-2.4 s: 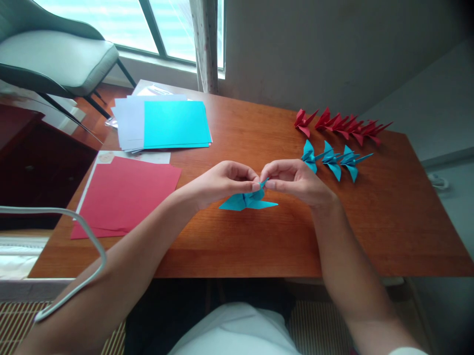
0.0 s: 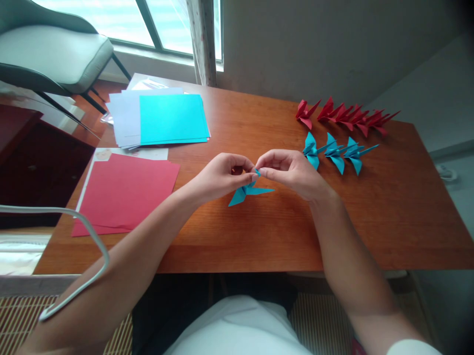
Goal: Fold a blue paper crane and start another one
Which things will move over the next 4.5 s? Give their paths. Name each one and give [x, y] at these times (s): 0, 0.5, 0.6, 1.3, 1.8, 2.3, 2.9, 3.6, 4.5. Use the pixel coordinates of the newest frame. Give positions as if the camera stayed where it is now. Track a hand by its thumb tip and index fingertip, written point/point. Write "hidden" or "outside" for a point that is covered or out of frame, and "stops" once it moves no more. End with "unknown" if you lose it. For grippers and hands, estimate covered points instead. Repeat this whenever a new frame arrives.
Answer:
blue paper crane: [247, 189] [248, 189] [248, 189] [246, 185] [254, 184] [258, 182] stops
left hand: [261, 178]/[255, 183] [263, 177]/[256, 181] [265, 178]/[256, 181] [266, 171]/[256, 175] [259, 163]/[255, 163] [254, 163]/[258, 168] [250, 162]/[255, 167] [255, 163]/[254, 168] [250, 168]/[253, 172]
right hand: [257, 173]/[257, 170] [258, 172]/[259, 167] [256, 172]/[259, 168] [257, 171]/[261, 169] [259, 167]/[263, 165] [259, 166]/[262, 164] [259, 165]/[262, 162] [258, 166]/[261, 164] [258, 168]/[258, 166]

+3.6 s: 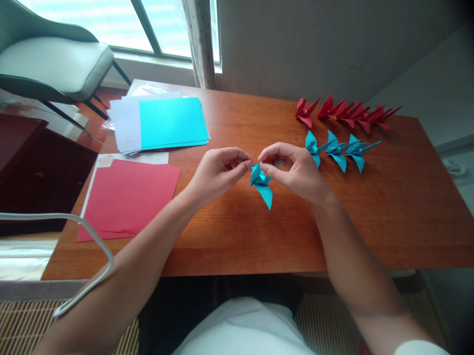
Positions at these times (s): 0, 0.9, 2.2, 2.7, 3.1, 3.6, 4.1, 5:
right hand: [258, 167]/[261, 165] [258, 169]/[258, 167] [256, 168]/[258, 170] [262, 166]/[264, 170] [258, 168]/[259, 172] [259, 167]/[262, 173] [261, 169]/[264, 175] [259, 165]/[261, 170]

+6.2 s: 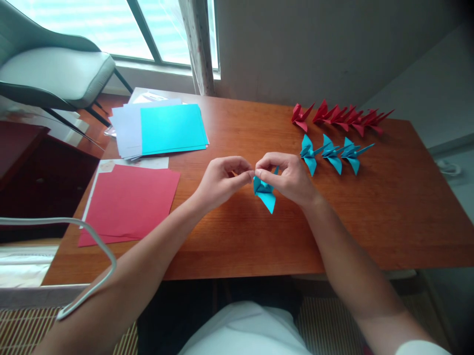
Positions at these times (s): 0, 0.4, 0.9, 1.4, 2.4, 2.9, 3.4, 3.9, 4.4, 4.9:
blue paper crane: [264, 190] [263, 186] [258, 176] [250, 167] [254, 161] [249, 167] [337, 127] [375, 155] [366, 156] [363, 157]
left hand: [256, 173]/[254, 179] [256, 173]/[253, 178] [256, 168]/[248, 172] [247, 156]/[241, 164] [237, 151]/[238, 151] [242, 156]/[238, 159] [248, 168]/[244, 174] [248, 177]/[249, 181] stops
right hand: [257, 171]/[258, 178] [258, 167]/[260, 173] [257, 163]/[254, 150] [257, 162]/[259, 159] [264, 152]/[264, 154] [258, 158]/[256, 157] [363, 131]/[361, 126] [389, 151]/[390, 151] [379, 153]/[378, 152] [377, 155]/[374, 152]

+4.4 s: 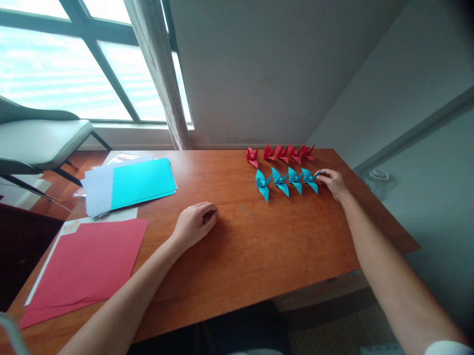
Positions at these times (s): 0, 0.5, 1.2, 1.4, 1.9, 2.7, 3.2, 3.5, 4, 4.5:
left hand: [214, 214]/[216, 218] [214, 214]/[216, 218] [214, 214]/[217, 218] [215, 214]/[217, 218] [215, 214]/[217, 217] [212, 216]/[217, 219] [182, 195]/[187, 190] [166, 196]/[160, 179] [162, 194]/[155, 182] [162, 197]/[165, 191]
right hand: [316, 177]/[315, 176] [315, 178]/[313, 176] [313, 179]/[315, 179] [314, 179]/[315, 177] [314, 179]/[314, 177] [330, 178]/[330, 176] [211, 197]/[207, 198] [212, 204]/[208, 205] stops

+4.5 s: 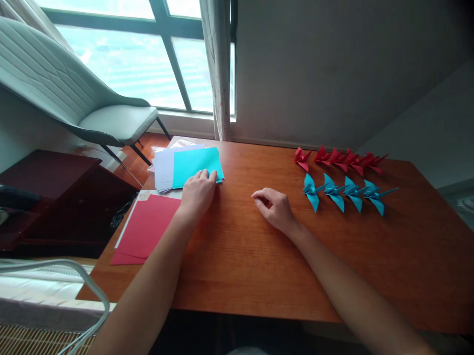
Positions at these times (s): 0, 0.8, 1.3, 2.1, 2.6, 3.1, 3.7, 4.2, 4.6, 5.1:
blue square paper sheet: [197, 166] [197, 165] [209, 175] [256, 209] [256, 217] [259, 207] [255, 200] [254, 207] [254, 211] [250, 210]
left hand: [212, 182]/[214, 177] [203, 184]/[204, 187] [214, 188]/[213, 194] [244, 188]/[240, 186] [241, 193]/[241, 181] [262, 225]/[264, 205] [251, 218]/[251, 220] [249, 214]/[251, 198] [275, 249]/[275, 219] [274, 248]/[270, 217]
right hand: [257, 200]/[253, 201] [257, 200]/[251, 201] [258, 194]/[253, 191] [277, 191]/[278, 187] [279, 197]/[273, 197] [285, 191]/[279, 190] [272, 202]/[267, 196] [266, 207]/[262, 195] [269, 205]/[264, 200] [273, 203]/[267, 198]

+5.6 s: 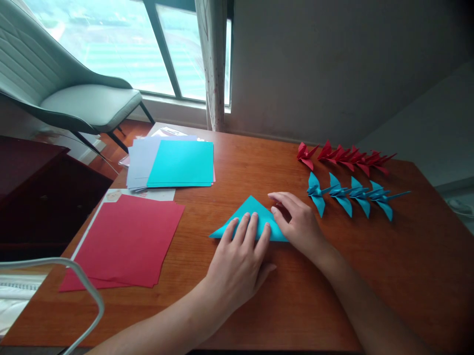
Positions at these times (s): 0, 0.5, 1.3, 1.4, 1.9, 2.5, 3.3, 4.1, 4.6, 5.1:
blue square paper sheet: [250, 220] [253, 223] [258, 233] [259, 233] [259, 229] [259, 229] [260, 231] [261, 230] stops
left hand: [275, 263]/[270, 227] [275, 264]/[272, 227] [279, 273]/[280, 235] [279, 273]/[281, 235] [278, 271]/[278, 231] [278, 271]/[278, 231] [277, 266]/[277, 230] [280, 274]/[281, 236] unknown
right hand: [276, 207]/[267, 198] [272, 218]/[268, 199] [267, 215]/[256, 206] [266, 214]/[259, 209] [269, 216]/[265, 208] [268, 215]/[264, 212] [268, 211]/[265, 212] [268, 215]/[266, 214] [268, 211]/[266, 214] [268, 208]/[267, 214]

